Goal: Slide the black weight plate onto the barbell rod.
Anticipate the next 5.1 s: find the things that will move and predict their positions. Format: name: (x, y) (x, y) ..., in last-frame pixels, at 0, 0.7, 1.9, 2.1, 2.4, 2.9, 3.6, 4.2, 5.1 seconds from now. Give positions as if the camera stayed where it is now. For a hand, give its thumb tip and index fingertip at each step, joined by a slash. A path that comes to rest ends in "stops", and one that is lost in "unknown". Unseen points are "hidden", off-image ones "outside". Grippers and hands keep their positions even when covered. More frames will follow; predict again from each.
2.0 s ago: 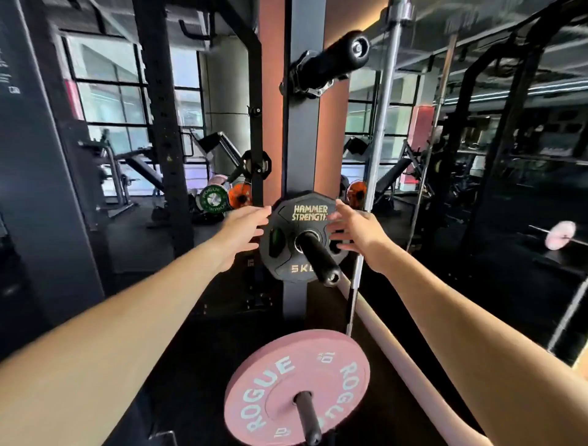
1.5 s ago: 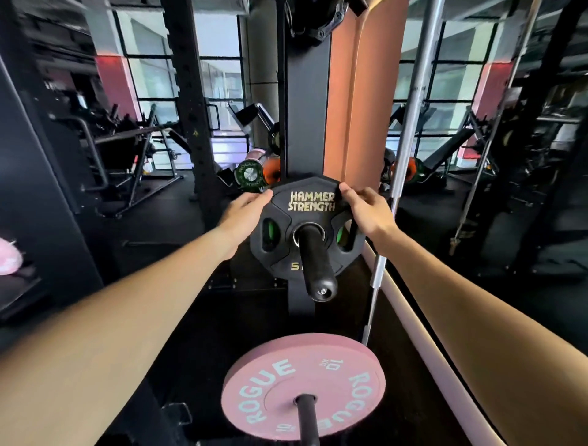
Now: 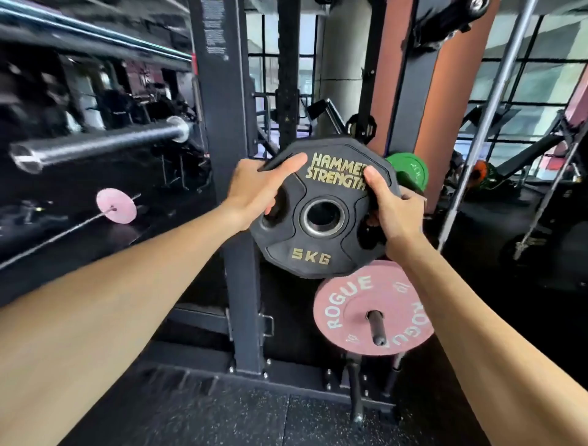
black 5 kg weight plate: (323, 210) (46, 188) (67, 161) (67, 162) (68, 160) (91, 156) (143, 145) (180, 135) (178, 129)
left hand: (305, 159)/(270, 185) outside outside outside outside (13, 105)/(25, 135) (89, 103)/(97, 125) (140, 109)/(144, 111) (110, 93)/(116, 96)
right hand: (363, 169)/(368, 193) (32, 109)/(76, 154) (10, 101)/(77, 146) (16, 103)/(71, 146) (12, 98)/(52, 140) (47, 102)/(81, 131) (122, 102)/(153, 127) (170, 104)/(190, 120) (167, 115)/(183, 111)

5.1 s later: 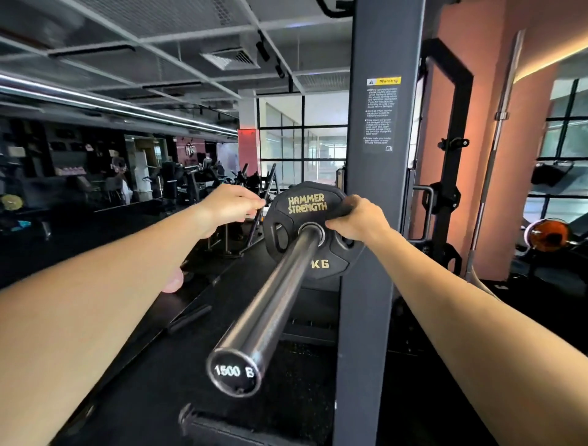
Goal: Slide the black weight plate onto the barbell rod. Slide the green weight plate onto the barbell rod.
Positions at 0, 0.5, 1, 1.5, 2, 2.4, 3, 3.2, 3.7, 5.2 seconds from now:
green weight plate: hidden outside outside outside outside outside outside outside outside (245, 333)
left hand: (263, 202)/(265, 203) (354, 206)/(348, 209) outside outside outside outside outside outside outside (220, 310)/(207, 273)
right hand: (325, 223)/(336, 214) (421, 254)/(426, 231) outside outside outside outside outside outside outside (268, 317)/(280, 311)

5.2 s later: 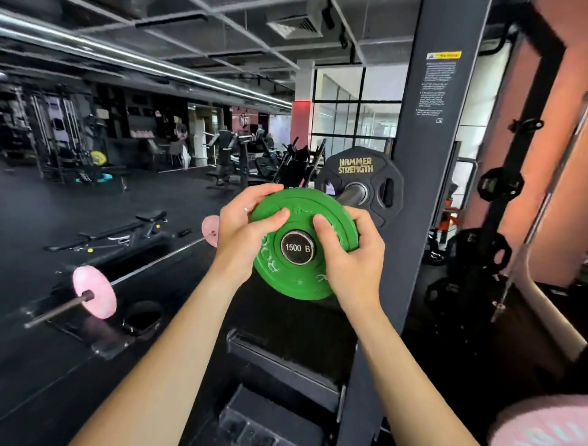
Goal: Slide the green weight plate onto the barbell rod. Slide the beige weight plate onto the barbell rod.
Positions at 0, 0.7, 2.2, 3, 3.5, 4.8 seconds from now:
green weight plate: (300, 245) (330, 220) (358, 195) stops
left hand: (290, 214)/(285, 189) (317, 196)/(317, 188) (354, 141)/(355, 143) outside outside outside
right hand: (320, 219)/(328, 218) (347, 207)/(349, 207) (366, 197)/(368, 194) outside outside outside

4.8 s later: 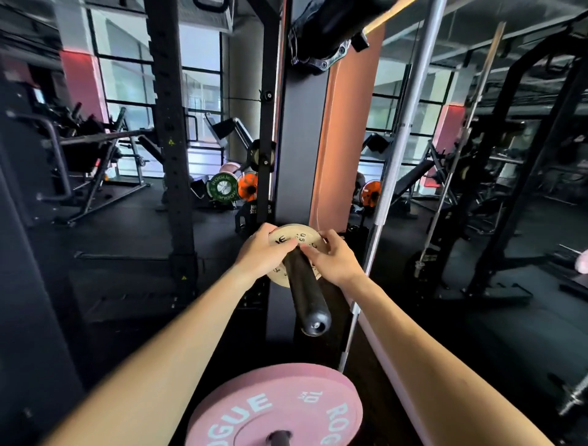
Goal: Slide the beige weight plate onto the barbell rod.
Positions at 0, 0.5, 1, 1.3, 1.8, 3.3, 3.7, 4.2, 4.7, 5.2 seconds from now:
beige weight plate: (296, 253) (311, 310) (231, 350) outside hidden hidden outside outside outside outside
left hand: (296, 241)/(286, 239) (317, 287)/(297, 289) (206, 321)/(196, 318) outside unknown
right hand: (302, 246)/(311, 243) (322, 293)/(323, 293) (233, 322)/(238, 321) outside unknown

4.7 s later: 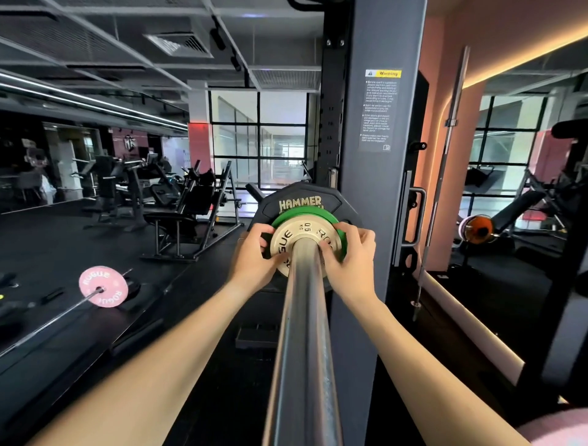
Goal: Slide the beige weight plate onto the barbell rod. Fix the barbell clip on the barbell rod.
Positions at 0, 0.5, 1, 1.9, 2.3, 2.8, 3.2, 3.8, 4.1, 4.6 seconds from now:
left hand: (290, 254)/(278, 237) (291, 249)/(275, 230) (302, 233)/(304, 220) outside outside outside outside outside outside outside
right hand: (323, 244)/(332, 227) (326, 242)/(331, 226) (345, 249)/(343, 227) outside outside outside outside outside outside outside

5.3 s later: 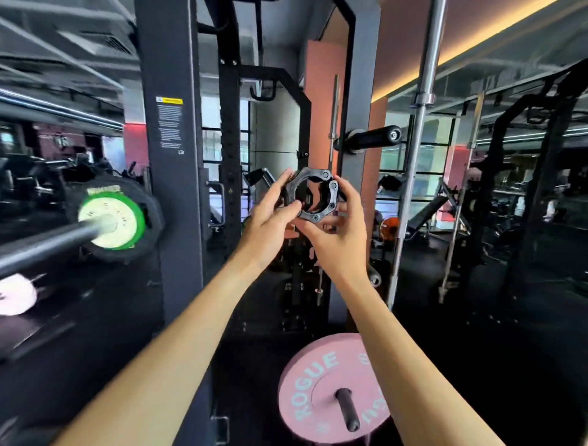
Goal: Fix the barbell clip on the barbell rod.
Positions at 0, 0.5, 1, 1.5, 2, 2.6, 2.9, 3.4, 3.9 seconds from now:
black barbell clip: (312, 194) (125, 261) outside outside outside (42, 235) (79, 222) (90, 219) (89, 220)
left hand: (292, 206)/(289, 170) (96, 279)/(82, 231) outside outside outside (34, 250)/(36, 227) (67, 235)/(72, 216) (86, 238)/(81, 223) (87, 237)/(82, 222)
right hand: (292, 223)/(327, 181) (103, 306)/(151, 233) outside outside outside (67, 274)/(67, 231) (112, 259)/(106, 222) (113, 244)/(116, 208) (115, 238)/(123, 214)

